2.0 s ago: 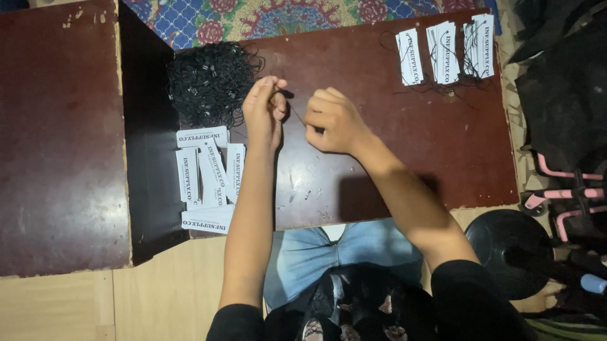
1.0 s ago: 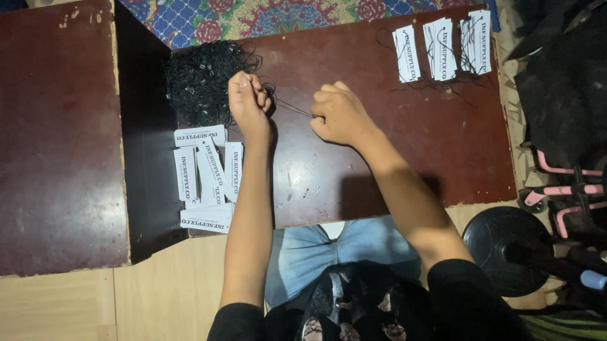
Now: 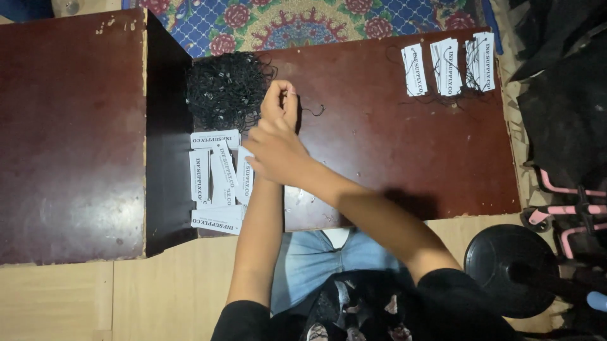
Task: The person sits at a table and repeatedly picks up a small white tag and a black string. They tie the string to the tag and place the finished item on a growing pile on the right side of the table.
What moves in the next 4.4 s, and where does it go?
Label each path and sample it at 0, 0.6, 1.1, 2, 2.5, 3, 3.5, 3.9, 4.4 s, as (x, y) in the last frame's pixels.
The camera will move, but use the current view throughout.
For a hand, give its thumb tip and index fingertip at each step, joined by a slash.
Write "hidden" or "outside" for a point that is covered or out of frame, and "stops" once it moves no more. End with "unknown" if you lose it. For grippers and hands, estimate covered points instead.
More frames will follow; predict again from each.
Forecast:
white printed tag: (246, 174) (244, 175) (274, 130) (327, 112) (329, 107) (325, 108) (322, 109) (313, 103) (313, 96)
black string: (309, 110) (309, 111) (321, 108) (308, 100) (309, 101) (314, 102) (316, 100) (330, 91) (329, 85)
left hand: (271, 115)/(274, 132) (253, 147)/(261, 131) (284, 89)/(286, 84) (310, 100)/(310, 99) (312, 102)/(315, 100) (316, 104)/(318, 102) (305, 98)/(308, 100) (292, 95)/(296, 98) (295, 93)/(299, 97)
right hand: (249, 147)/(252, 139) (241, 152)/(244, 144) (274, 121)/(265, 107) (321, 103)/(320, 89) (321, 103)/(319, 90) (320, 99)/(319, 98) (327, 98)/(329, 103) (357, 82)/(358, 83) (349, 89)/(347, 87)

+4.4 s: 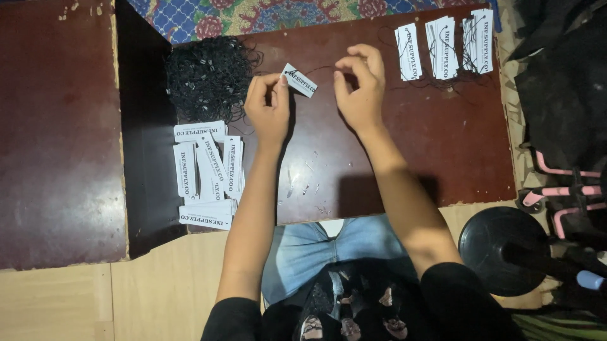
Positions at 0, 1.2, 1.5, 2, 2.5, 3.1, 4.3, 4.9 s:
white printed tag: (300, 81) (432, 45) (431, 48) (439, 51) stops
black string: (318, 68) hidden hidden (436, 54) (436, 54) (436, 54) hidden hidden
black string: hidden hidden hidden hidden hidden (261, 80) (295, 90) (306, 95)
left hand: (281, 78)/(285, 82) (286, 79)/(288, 72) (265, 75)/(266, 68) (255, 83)/(252, 75) (261, 81)/(263, 79) (254, 79)/(257, 78) (268, 81)/(267, 68) (287, 79)/(291, 74)
right hand: (338, 72)/(337, 70) (424, 50)/(428, 45) (404, 53)/(412, 53) (320, 83)/(322, 80) (323, 84)/(324, 85) (321, 86)/(323, 89) (310, 87)/(309, 87) (319, 100)/(322, 111)

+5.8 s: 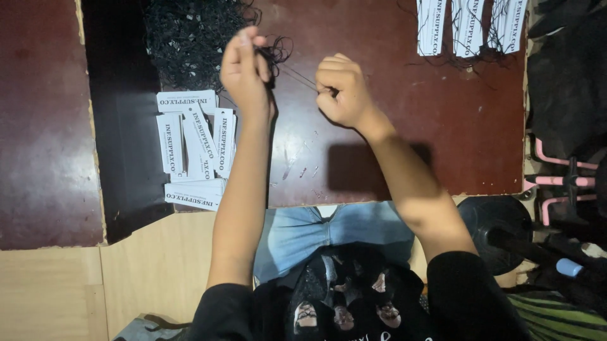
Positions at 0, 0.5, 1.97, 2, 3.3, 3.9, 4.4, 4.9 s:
white printed tag: (199, 135) (199, 135) (201, 106) (204, 98) (332, 66) stops
black string: (299, 78) (295, 77) (305, 56) (306, 54) (314, 55) stops
left hand: (245, 39)/(257, 31) (276, 40)/(283, 23) (302, 47)/(302, 41) (298, 47)/(300, 39) (311, 59)/(319, 54) (314, 59)/(319, 57) stops
right hand: (329, 93)/(335, 95) (295, 94)/(316, 96) (197, 121)/(202, 96) (204, 112)/(211, 85) (328, 66)/(327, 55) (323, 65)/(322, 58) stops

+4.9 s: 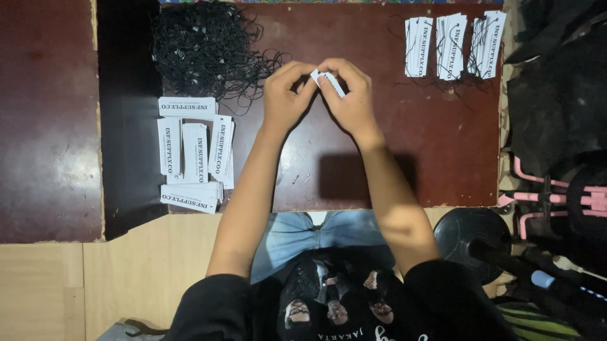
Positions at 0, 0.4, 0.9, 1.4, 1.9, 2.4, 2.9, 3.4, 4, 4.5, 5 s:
white printed tag: (328, 83) (329, 84) (311, 78) (310, 76) (308, 60) (326, 70) (440, 41) (433, 36) (428, 38) (426, 45) (426, 45)
black string: (312, 74) (317, 76) (318, 71) (340, 74) (316, 78) (322, 79) (428, 40) (411, 37) (408, 38) (412, 34) (416, 29)
left hand: (315, 76)/(319, 75) (319, 76)/(324, 77) (293, 60)/(300, 64) (287, 58)/(292, 63) (281, 59)/(285, 55) (303, 66)/(307, 64) (294, 61)/(303, 64) (299, 62)/(306, 69) (299, 63)/(306, 70) (269, 60)/(260, 49) (261, 62)/(262, 56)
right hand: (322, 76)/(320, 73) (326, 71)/(324, 73) (341, 66)/(336, 70) (401, 48)/(398, 52) (334, 86)/(328, 89) (312, 82)/(320, 85) (410, 55)/(417, 52) (416, 51)/(424, 43) (414, 49)/(426, 47) (383, 44)/(391, 44) (343, 62)/(345, 57)

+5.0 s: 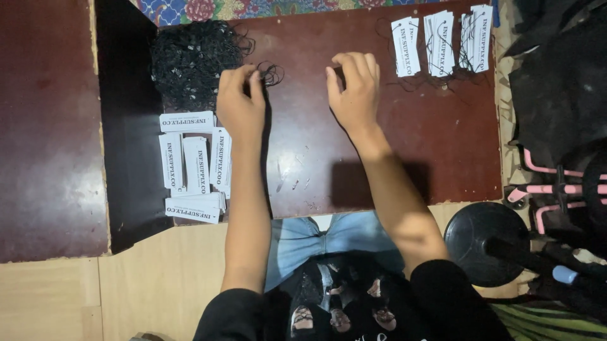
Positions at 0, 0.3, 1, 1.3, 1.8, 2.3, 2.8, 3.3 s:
left hand: (254, 75)/(255, 70) (258, 86)/(259, 81) (252, 78)/(256, 77) (244, 77)/(246, 69) (253, 80)/(255, 73) (246, 88)/(250, 81) (240, 77)/(242, 72) (259, 83)/(258, 75)
right hand: (333, 69)/(334, 64) (329, 71)/(330, 67) (326, 74)/(326, 73) (325, 75)/(325, 73) (324, 76)/(325, 76) stops

